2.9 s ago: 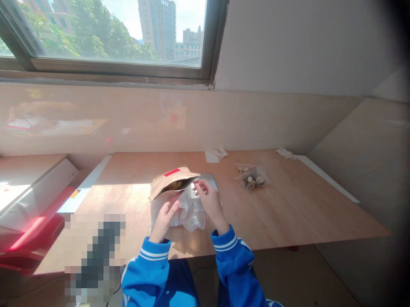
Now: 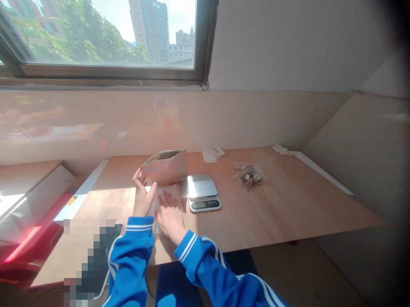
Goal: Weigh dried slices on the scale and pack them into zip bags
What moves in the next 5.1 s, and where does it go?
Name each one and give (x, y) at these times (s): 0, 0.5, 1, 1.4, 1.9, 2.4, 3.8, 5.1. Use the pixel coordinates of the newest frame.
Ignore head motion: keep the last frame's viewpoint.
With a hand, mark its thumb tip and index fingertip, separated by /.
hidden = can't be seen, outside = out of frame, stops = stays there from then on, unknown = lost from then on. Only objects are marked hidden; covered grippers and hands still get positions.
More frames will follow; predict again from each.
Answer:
clear zip bag with red seal: (249, 177) (249, 177) (249, 177) (249, 177) (251, 175) (251, 181) (195, 217) (194, 224)
left hand: (156, 183)/(142, 169) (152, 166)/(148, 164) (148, 167)/(147, 166) (147, 171)/(141, 169) (176, 207)/(179, 203) (188, 226)/(194, 224) (188, 210)/(182, 210) (184, 214)/(183, 223)
right hand: (156, 212)/(158, 197) (156, 214)/(161, 200) (161, 209)/(159, 212) (165, 209)/(160, 207) (232, 182)/(236, 179) (244, 187)/(244, 189) (199, 210)/(200, 216) (199, 216)/(206, 223)

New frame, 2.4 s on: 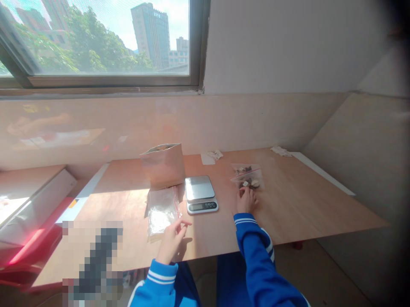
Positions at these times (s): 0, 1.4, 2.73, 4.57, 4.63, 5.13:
clear zip bag with red seal: (248, 182) (188, 218) (188, 225) (179, 213) (179, 214) (177, 216)
left hand: (185, 227)/(191, 226) (184, 211)/(178, 212) (180, 216)/(179, 225) unknown
right hand: (242, 189)/(242, 191) (194, 211)/(195, 217) (195, 217)/(201, 225) (180, 215)/(177, 202) (180, 215)/(177, 204) (177, 221)/(176, 206)

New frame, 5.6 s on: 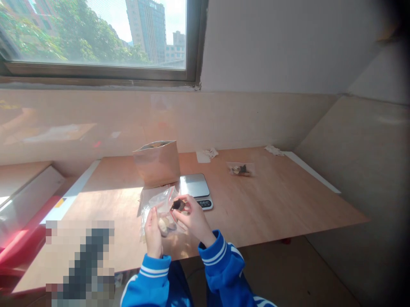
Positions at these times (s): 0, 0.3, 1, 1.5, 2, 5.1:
brown kraft paper pouch: (159, 164) (159, 164) (159, 164) (159, 164) (157, 163) (151, 173)
clear zip bag with red seal: (163, 215) (162, 212) stops
bunch of dark and tan dried slices: (177, 206) (181, 201) (181, 183) (163, 134) (149, 158) (159, 160)
right hand: (174, 212)/(176, 202) (178, 206)/(182, 197) (180, 185)/(187, 176) (159, 134)/(166, 128) (147, 160)/(145, 155) (166, 168)/(151, 167)

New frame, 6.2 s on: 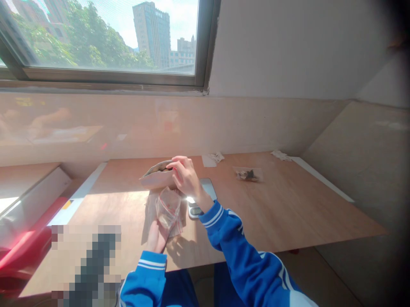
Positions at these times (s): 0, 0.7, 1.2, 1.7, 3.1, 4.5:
small bunch of dried slices: hidden hidden (174, 204) (174, 198) (159, 177) hidden

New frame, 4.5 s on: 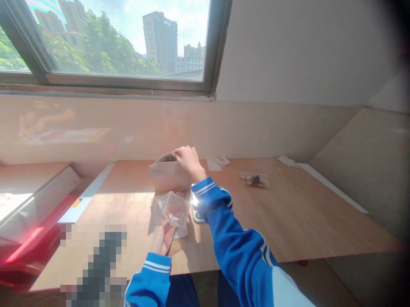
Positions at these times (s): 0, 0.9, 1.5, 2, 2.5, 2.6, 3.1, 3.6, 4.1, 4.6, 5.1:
brown kraft paper pouch: (169, 173) (177, 182) (177, 182) (177, 182) (177, 182) (177, 182) (177, 182) (177, 182) (177, 182) (177, 182) (179, 164)
left hand: (174, 215)/(175, 209) (167, 216)/(171, 211) (163, 192)/(160, 194) (156, 186)/(152, 185) (158, 198)/(162, 198) (160, 200)/(163, 204) (159, 198)/(159, 197) (161, 195)/(158, 184) (162, 203)/(155, 189) (163, 197)/(154, 182) (165, 184)/(155, 170)
right hand: (175, 153)/(173, 155) (192, 176)/(188, 184) (189, 184)/(188, 193) (173, 220)/(183, 210) (179, 216)/(190, 204) (180, 219)/(189, 205) (185, 226)/(192, 212) (182, 224)/(182, 207) (167, 224)/(169, 208) (168, 212)/(172, 201) (242, 188)/(246, 179)

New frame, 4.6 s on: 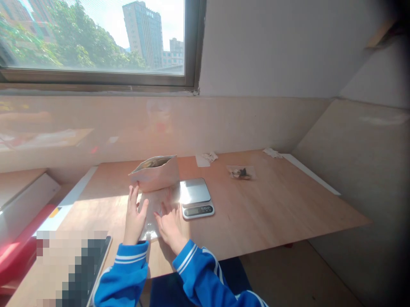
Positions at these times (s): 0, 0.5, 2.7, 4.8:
brown kraft paper pouch: (156, 174) (158, 165) stops
clear zip bag with dried slices: (241, 173) (240, 172) (194, 238) (194, 238)
left hand: (148, 199)/(138, 184) (150, 185)/(139, 172) (187, 227)/(186, 221) (184, 232)/(177, 232)
right hand: (155, 214)/(160, 201) (230, 183)/(233, 173) (191, 233)/(190, 245) (186, 235)/(186, 220)

